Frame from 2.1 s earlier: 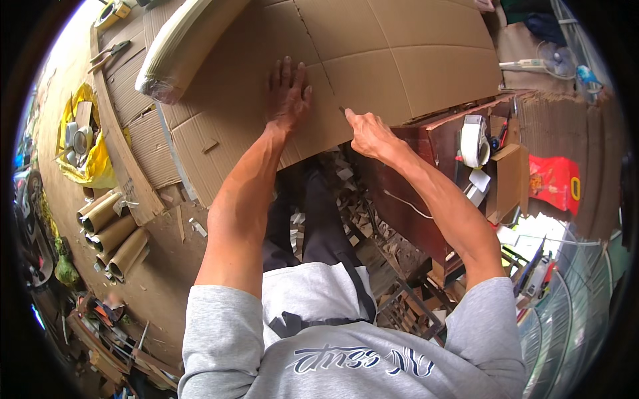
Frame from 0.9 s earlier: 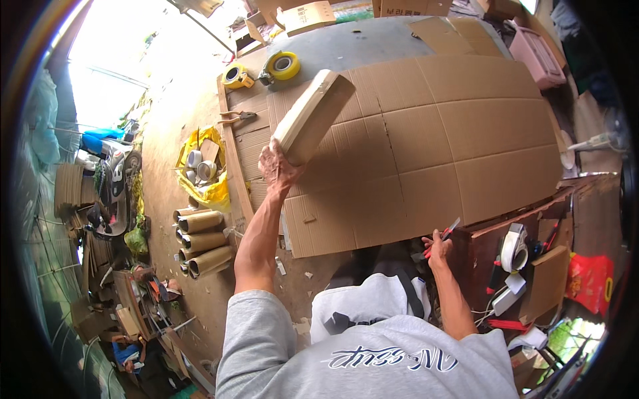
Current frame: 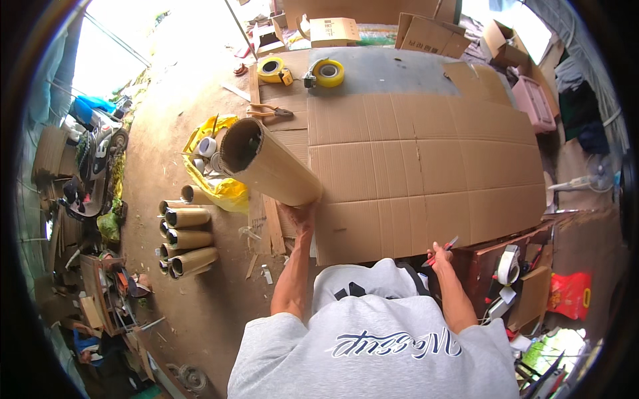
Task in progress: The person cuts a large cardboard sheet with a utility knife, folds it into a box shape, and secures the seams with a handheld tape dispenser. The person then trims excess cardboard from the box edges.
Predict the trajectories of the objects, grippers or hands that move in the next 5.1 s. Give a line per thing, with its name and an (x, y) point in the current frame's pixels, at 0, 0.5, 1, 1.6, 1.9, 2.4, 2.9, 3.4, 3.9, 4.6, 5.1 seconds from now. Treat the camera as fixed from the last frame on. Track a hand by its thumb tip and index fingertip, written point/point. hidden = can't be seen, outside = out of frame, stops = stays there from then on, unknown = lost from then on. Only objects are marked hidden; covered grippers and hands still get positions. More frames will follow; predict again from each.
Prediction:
large cardboard sheet: (434, 175) (434, 175) (439, 175) (474, 168) (480, 171) (466, 179) (473, 171) (471, 173) (456, 176) (457, 176) (449, 177)
red utility knife: (441, 251) (439, 254) (452, 257) (492, 246) (497, 248) (477, 251) (431, 251) (442, 248) (496, 285) (514, 296) (514, 296)
long knife with black and red handle: (490, 293) (490, 293) (490, 293) hidden hidden hidden hidden hidden hidden (487, 277) (467, 264)
left hand: (318, 196)/(284, 191) (298, 192)/(273, 176) (334, 212)/(321, 211) (394, 182)/(377, 187) (386, 181)/(372, 182) (354, 159)/(350, 160) (450, 162)/(449, 162) (397, 137)/(397, 130) (325, 185)/(314, 173) (402, 165)/(407, 150) (415, 97)/(414, 87)
right hand: (434, 243)/(435, 246) (434, 246)/(437, 248) (459, 241)/(455, 243) (491, 225)/(491, 224) (490, 232)/(491, 234) (469, 233)/(471, 238) (422, 235)/(423, 241) (433, 229)/(434, 235) (475, 287)/(475, 293) (480, 291)/(488, 285) (459, 272)/(459, 268)

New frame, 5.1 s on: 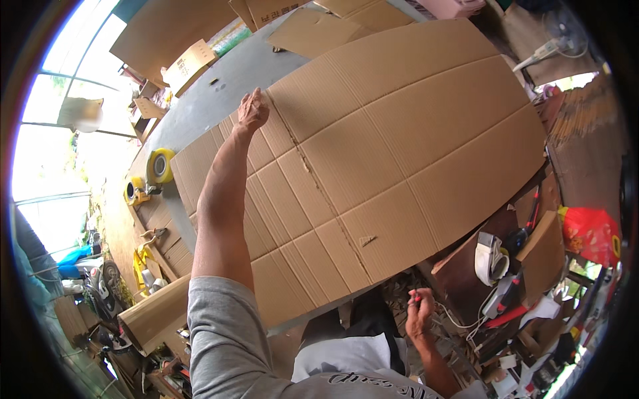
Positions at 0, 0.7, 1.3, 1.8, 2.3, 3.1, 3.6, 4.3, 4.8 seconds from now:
large cardboard sheet: (364, 165) (373, 161) (353, 161) (355, 157) (334, 174) (361, 131) (370, 137) (348, 152) (336, 158)
long knife with black and red handle: (415, 297) (388, 234) (227, 111) (224, 117) (229, 157) (300, 207) (283, 205) (306, 248) (320, 261)
left hand: (263, 104)/(257, 90) (235, 92)/(238, 97) (200, 89)/(201, 76) (202, 87)/(199, 77) (182, 100)/(183, 93) (218, 68)/(217, 71) (217, 67)/(215, 67) (212, 69)/(211, 70) (198, 72)/(198, 67)
right hand: (414, 300)/(413, 295) (385, 244)/(382, 239) (217, 112)/(207, 81) (201, 111)/(209, 112) (218, 156)/(231, 163) (284, 191)/(289, 191) (300, 212)/(294, 198) (336, 273)/(332, 264) (344, 286)/(337, 274)

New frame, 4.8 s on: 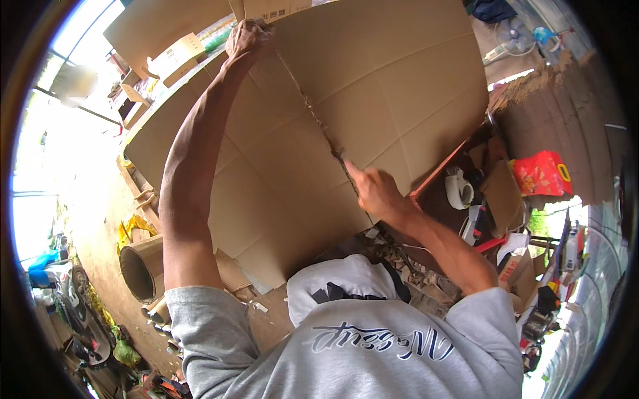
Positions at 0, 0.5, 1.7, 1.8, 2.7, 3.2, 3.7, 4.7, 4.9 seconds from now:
large cardboard sheet: (349, 110) (361, 118) (355, 116) (354, 116) (356, 120) (361, 121) (358, 128) stops
long knife with black and red handle: (347, 168) (368, 194) (358, 166) (358, 166) (357, 175) (364, 189) (366, 203) (390, 245) (402, 261)
right hand: (366, 188)/(361, 177) (389, 216)/(379, 197) (374, 186)/(364, 166) (376, 189)/(366, 170) (370, 190)/(358, 173) (379, 208)/(371, 192) (378, 219)/(372, 203) (397, 256)/(392, 242) (405, 270)/(402, 256)

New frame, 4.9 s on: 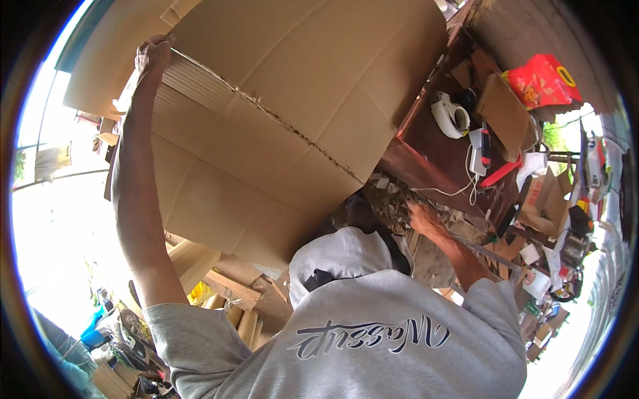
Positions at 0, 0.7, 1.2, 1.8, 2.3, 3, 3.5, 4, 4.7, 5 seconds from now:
large cardboard sheet: (305, 90) (303, 87) (303, 83) (303, 84) (303, 89) (303, 87) (311, 82) (327, 66) (332, 47) (336, 35)
smaller creased cardboard piece: hidden hidden hidden hidden hidden hidden hidden (228, 184) (234, 177) (234, 170)
long knife with black and red handle: (407, 204) (307, 143) (321, 151) (320, 151) (330, 159) (362, 186) (420, 229) (394, 179) (324, 150) (335, 118)
left hand: (172, 35)/(166, 40) (168, 34)/(163, 38) (171, 31)/(164, 36) (168, 34)/(164, 38) (168, 34)/(162, 39) (168, 37)/(163, 41) (158, 38)/(156, 45) (168, 62)/(165, 60) (217, 102)/(190, 89) (268, 195)/(245, 183)
right hand: (414, 213)/(406, 200) (331, 162)/(315, 140) (347, 167)/(329, 147) (343, 167)/(325, 148) (349, 174)/(341, 166) (377, 199)/(364, 183) (427, 235)/(422, 226) (391, 189)/(391, 182) (329, 158)/(336, 141) (336, 126)/(343, 111)

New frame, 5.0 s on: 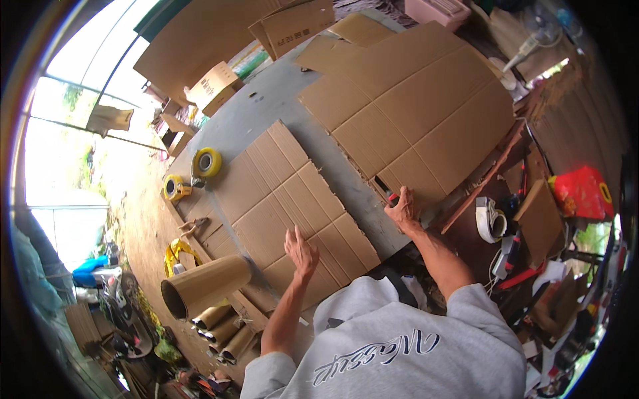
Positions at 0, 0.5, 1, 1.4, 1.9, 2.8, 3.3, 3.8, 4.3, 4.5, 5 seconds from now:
large cardboard sheet: (414, 115) (386, 110) stops
smaller creased cardboard piece: (290, 214) (289, 236) (289, 236) (289, 236) (289, 236) (305, 232) (275, 254) (269, 272) (285, 282) (282, 284) (261, 281)
cardboard tube with taped end: (205, 285) (205, 285) (235, 235) (236, 238) (255, 241) (227, 252) (235, 253) (256, 250) (262, 249) stops
long knife with black and red handle: (391, 198) (404, 163) (416, 180) stops
left hand: (311, 243)/(295, 226) (257, 292)/(229, 302) (257, 260)/(237, 243) (246, 260)/(240, 247) (256, 250)/(243, 234) (258, 252)/(248, 238) (263, 243)/(253, 240) (285, 280)/(272, 287) (320, 303)/(325, 305) (314, 306)/(322, 305) (286, 279)/(295, 275)
right hand: (390, 202)/(400, 191) (400, 181)/(406, 160) (336, 227)/(337, 210) (299, 187)/(304, 163) (334, 217)/(346, 197) (273, 160)/(259, 137) (265, 175)/(259, 166) (291, 231)/(269, 213) (287, 226)/(266, 213) (288, 229)/(265, 214) (293, 232)/(272, 214)

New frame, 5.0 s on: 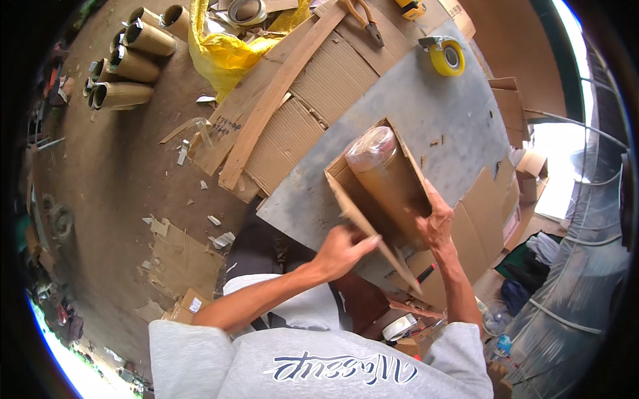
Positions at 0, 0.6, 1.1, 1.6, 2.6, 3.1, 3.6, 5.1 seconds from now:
smaller creased cardboard piece: (374, 214) (383, 200) (392, 192) (396, 191) (407, 214) (406, 221) (402, 215) (393, 214)
cardboard tube with taped end: (387, 180) (378, 149) (368, 171) (366, 178) hidden hidden (344, 162) hidden
left hand: (376, 240)/(374, 240) (370, 146)/(363, 127) (375, 188)/(362, 151) (371, 194)/(366, 154) (376, 198)/(385, 176) (380, 202)/(391, 188) (403, 224)/(410, 212) (379, 157)/(375, 120)
right hand: (409, 211)/(427, 181) (404, 222)/(421, 189) (412, 240)/(418, 203) (407, 239)/(414, 204) (409, 229)/(427, 210) (446, 241)/(437, 246) (446, 241)/(436, 246) (415, 242)/(434, 240)

